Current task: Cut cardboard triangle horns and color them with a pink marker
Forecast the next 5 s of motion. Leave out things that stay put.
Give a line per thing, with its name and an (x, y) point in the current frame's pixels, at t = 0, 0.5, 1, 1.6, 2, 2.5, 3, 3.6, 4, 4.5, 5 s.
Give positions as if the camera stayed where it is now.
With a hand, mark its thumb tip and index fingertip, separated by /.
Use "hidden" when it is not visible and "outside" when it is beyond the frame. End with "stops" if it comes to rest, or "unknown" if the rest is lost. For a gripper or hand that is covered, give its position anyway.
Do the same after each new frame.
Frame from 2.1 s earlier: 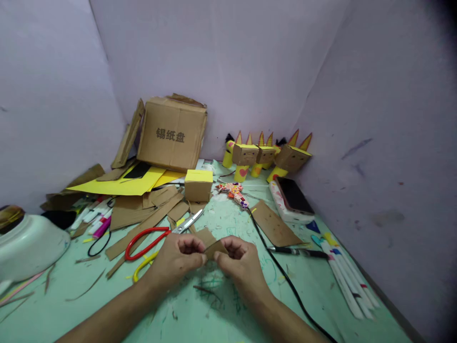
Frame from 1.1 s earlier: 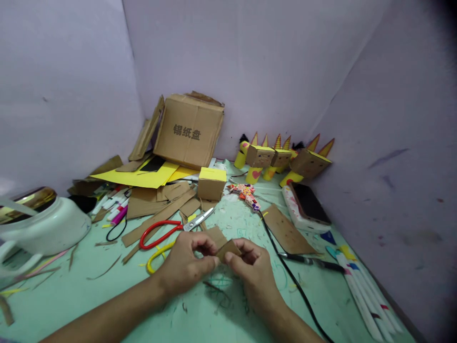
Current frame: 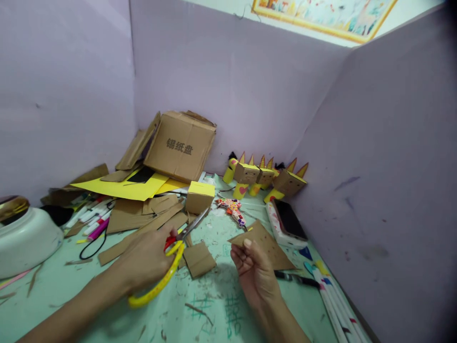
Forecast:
red and yellow handled scissors: (175, 249) (180, 257) (183, 257) (185, 256) (185, 256) (185, 258) (175, 253) (177, 253) (177, 256) (177, 259) (173, 248)
brown cardboard triangle: (242, 239) (216, 259) (209, 263) (209, 262) (210, 263) (211, 267) (218, 261) (221, 256) (239, 253) (232, 241) (228, 242)
blue-backed cardboard triangle: hidden hidden hidden hidden hidden hidden hidden hidden (249, 268) (234, 257) (223, 249)
left hand: (175, 250)/(176, 243) (207, 273)/(196, 247) (202, 266)/(196, 247) (202, 267)/(196, 247) (204, 265)/(197, 247) (206, 272)/(199, 249) (195, 242)/(191, 244) (200, 246)/(194, 249) (202, 247)/(194, 248) (199, 254)/(193, 249) (175, 249)/(179, 240)
right hand: (245, 240)/(246, 242) (217, 258)/(214, 257) (227, 255)/(214, 263) (208, 266)/(209, 265) (210, 265)/(211, 267) (208, 269)/(207, 262) (216, 266)/(216, 261) (221, 255)/(214, 246) (242, 258)/(228, 249) (230, 243)/(231, 242) (230, 240)/(230, 243)

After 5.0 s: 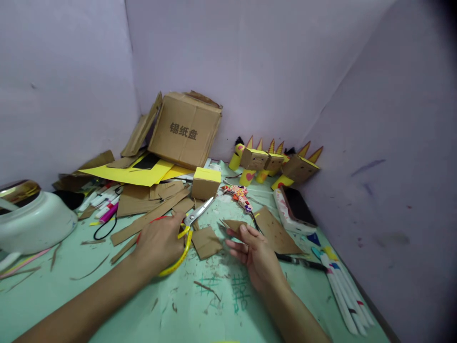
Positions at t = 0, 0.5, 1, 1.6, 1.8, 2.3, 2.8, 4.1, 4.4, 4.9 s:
red and yellow handled scissors: (180, 232) (180, 229) (181, 227) (182, 233) (182, 232) (182, 230) hidden (197, 254) stops
brown cardboard triangle: (235, 226) (228, 229) (212, 248) (230, 235) (231, 234) (236, 229) (249, 224) (247, 231) stops
left hand: (182, 232)/(186, 223) (184, 231)/(184, 223) (211, 244)/(202, 250) (180, 239)/(187, 234) (168, 245)/(181, 235) (197, 227)/(191, 218) unknown
right hand: (237, 224)/(237, 228) (230, 229)/(230, 238) (214, 248)/(214, 254) (229, 235)/(232, 236) (231, 233)/(233, 234) (238, 228)/(241, 230) (251, 226)/(256, 227) (248, 232)/(251, 232) stops

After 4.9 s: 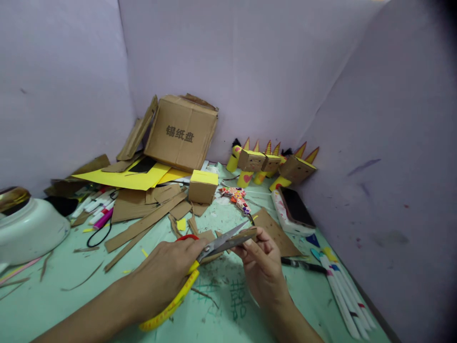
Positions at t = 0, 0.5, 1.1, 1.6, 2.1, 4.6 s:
brown cardboard triangle: (243, 235) (245, 236) (245, 237) (241, 240) (240, 241) (227, 243)
left hand: (193, 261)/(216, 241) (194, 260)/(212, 247) (192, 258)/(212, 248) (189, 260)/(212, 243) (185, 262)/(208, 245) (197, 264)/(210, 248)
right hand: (246, 238)/(248, 236) (248, 240)/(247, 238) (247, 240)/(246, 239) (237, 245)/(238, 243) (236, 245)/(237, 245) (228, 242)/(224, 241)

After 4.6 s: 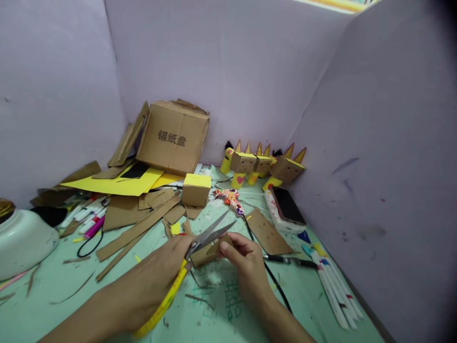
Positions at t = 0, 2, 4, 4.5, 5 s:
red and yellow handled scissors: (183, 262) hidden (155, 243) stops
brown cardboard triangle: (220, 245) (227, 228) (195, 227) (191, 231) (188, 235)
blue-backed cardboard triangle: (214, 237) (214, 237) (241, 230) (320, 240) hidden
right hand: (221, 244)/(217, 242) (228, 233)/(231, 231) (251, 238)/(246, 236) (328, 243)/(323, 244) (304, 234)/(305, 225)

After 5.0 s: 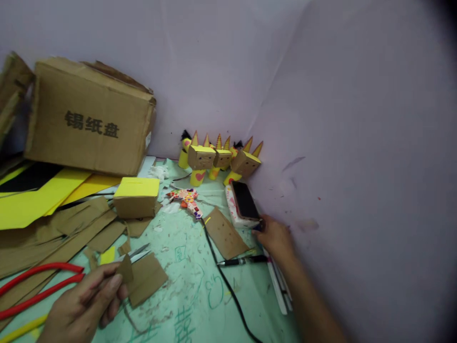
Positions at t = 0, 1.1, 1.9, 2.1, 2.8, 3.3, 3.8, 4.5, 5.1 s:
brown cardboard triangle: (125, 270) (135, 282) (143, 284) (141, 286) (142, 288) (140, 296) (140, 293) (137, 298) (138, 298)
small blue-backed cardboard triangle: (260, 226) (188, 264) (147, 283) (146, 283) (146, 285) hidden hidden (141, 297) hidden
left hand: (128, 277)/(126, 269) (137, 288)/(130, 303) (144, 295)/(138, 286) (142, 294)/(137, 292) (144, 300)/(138, 302) (142, 297)/(132, 304) (145, 305)/(136, 304) (139, 302)/(126, 301) (140, 304)/(130, 304)
right hand: (260, 230)/(262, 219) (198, 263)/(201, 254) (144, 302)/(154, 281) (146, 296)/(151, 280) (139, 312)/(153, 286) (142, 315)/(156, 287) (142, 309)/(156, 284) (148, 308)/(150, 291) (141, 317)/(151, 292)

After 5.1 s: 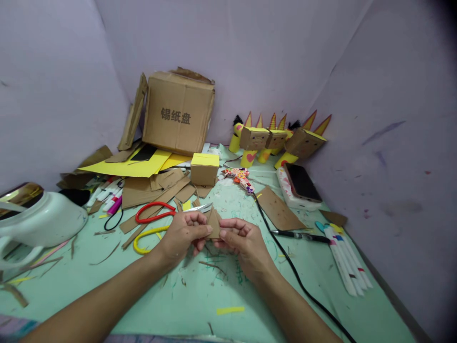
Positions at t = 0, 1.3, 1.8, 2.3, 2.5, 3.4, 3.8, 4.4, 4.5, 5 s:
brown cardboard triangle: (213, 224) (217, 223) (213, 223) (214, 222) (214, 222) (213, 237) (212, 240) (211, 237) (211, 237) (211, 233)
left hand: (215, 227)/(207, 228) (218, 232)/(212, 236) (212, 230)/(208, 229) (213, 227)/(207, 225) (215, 229)/(208, 227) (214, 235)/(210, 235) (214, 232)/(204, 233) (213, 229)/(202, 231) stops
right hand: (218, 232)/(220, 225) (217, 229)/(223, 224) (216, 237)/(219, 226) (219, 242)/(218, 222) (215, 239)/(219, 225) (217, 248)/(219, 242) (215, 248)/(217, 241) (208, 244)/(215, 236) (209, 245)/(215, 236) (208, 251)/(214, 233)

